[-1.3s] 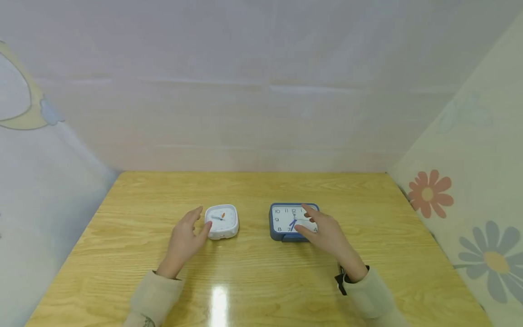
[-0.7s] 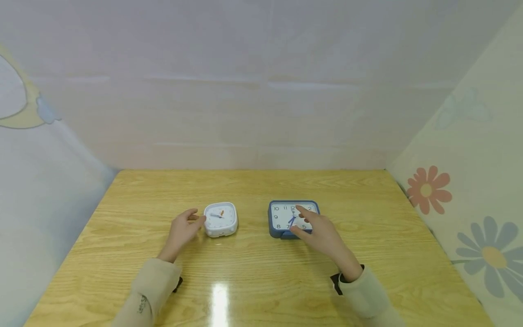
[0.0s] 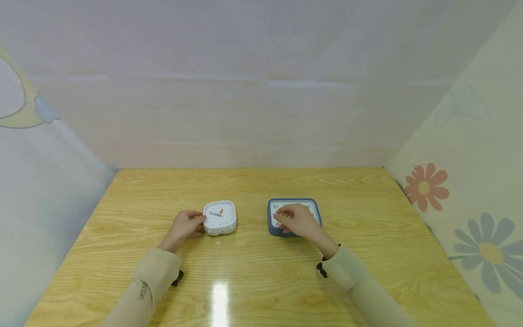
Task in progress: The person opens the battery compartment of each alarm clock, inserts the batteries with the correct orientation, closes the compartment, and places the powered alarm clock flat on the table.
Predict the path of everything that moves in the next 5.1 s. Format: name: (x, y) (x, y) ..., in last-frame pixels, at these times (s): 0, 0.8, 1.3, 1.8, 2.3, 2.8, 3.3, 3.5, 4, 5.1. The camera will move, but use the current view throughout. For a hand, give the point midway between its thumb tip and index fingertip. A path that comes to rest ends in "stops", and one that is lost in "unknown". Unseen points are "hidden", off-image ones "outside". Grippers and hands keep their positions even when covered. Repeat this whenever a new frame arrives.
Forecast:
left hand: (209, 217) (210, 218) (210, 218) (211, 218) (211, 218) (211, 220) (215, 224) (217, 224) (221, 224) (223, 219)
right hand: (280, 217) (254, 214) (243, 217) (240, 218) (241, 217) (239, 219) (238, 219) (240, 218) (240, 218) (236, 216)

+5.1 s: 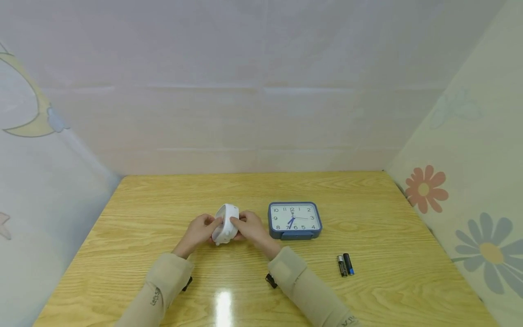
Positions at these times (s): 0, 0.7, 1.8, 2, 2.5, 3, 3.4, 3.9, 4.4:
left hand: (223, 222) (224, 219) (224, 215) (223, 215) (223, 217) (222, 218) (219, 219) (213, 213) (212, 212)

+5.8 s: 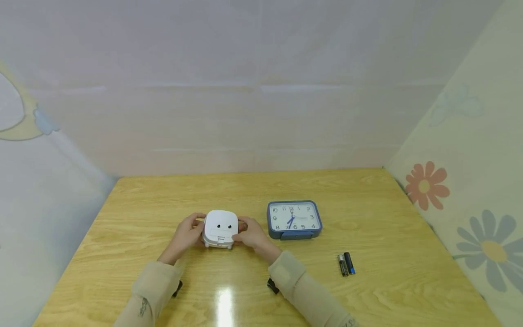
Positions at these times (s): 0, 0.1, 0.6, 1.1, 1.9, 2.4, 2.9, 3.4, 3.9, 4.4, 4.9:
right hand: (239, 230) (239, 230) (240, 229) (241, 227) (231, 230) (225, 236) (226, 238) (227, 238) (229, 238) (226, 237) (224, 235)

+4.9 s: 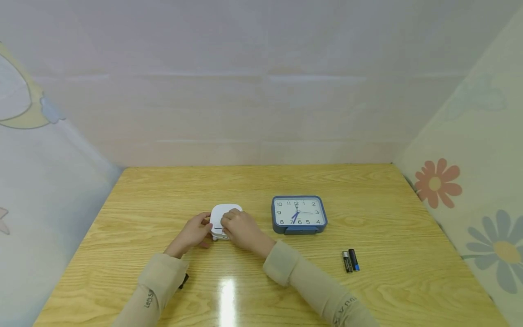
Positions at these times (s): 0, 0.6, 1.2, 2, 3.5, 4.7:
white battery cover: (222, 225) (222, 223) (224, 219) (230, 219) (250, 245) (258, 262)
right hand: (227, 228) (231, 225) (231, 221) (238, 220) (256, 247) (265, 265)

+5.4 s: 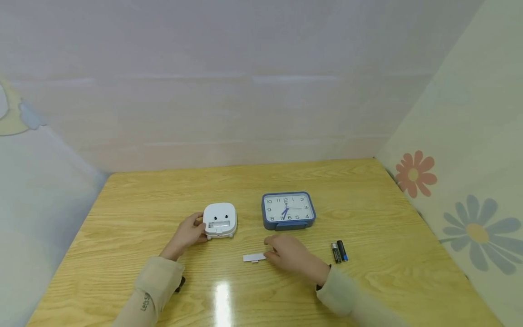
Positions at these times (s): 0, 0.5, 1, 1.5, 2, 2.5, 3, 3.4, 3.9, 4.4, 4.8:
black and silver battery: (336, 253) (336, 253) (336, 253) (336, 253) (336, 253) (336, 253) (336, 253) (329, 249) (324, 248) stops
right hand: (270, 252) (288, 243) (312, 237) (340, 226) (350, 235) (348, 248) (339, 250) (333, 254) (328, 252) stops

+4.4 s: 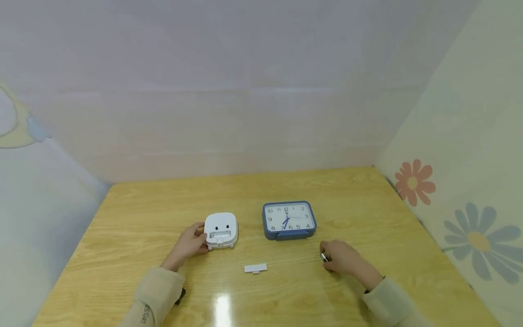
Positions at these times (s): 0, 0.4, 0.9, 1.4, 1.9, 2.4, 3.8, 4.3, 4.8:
black and silver battery: (324, 257) (325, 258) (317, 248) (299, 242) (284, 237) (277, 237) (252, 231) (244, 229) (237, 228)
right hand: (329, 262) (329, 262) (319, 252) (303, 245) (287, 242) (279, 241) (251, 233) (244, 231) (237, 230)

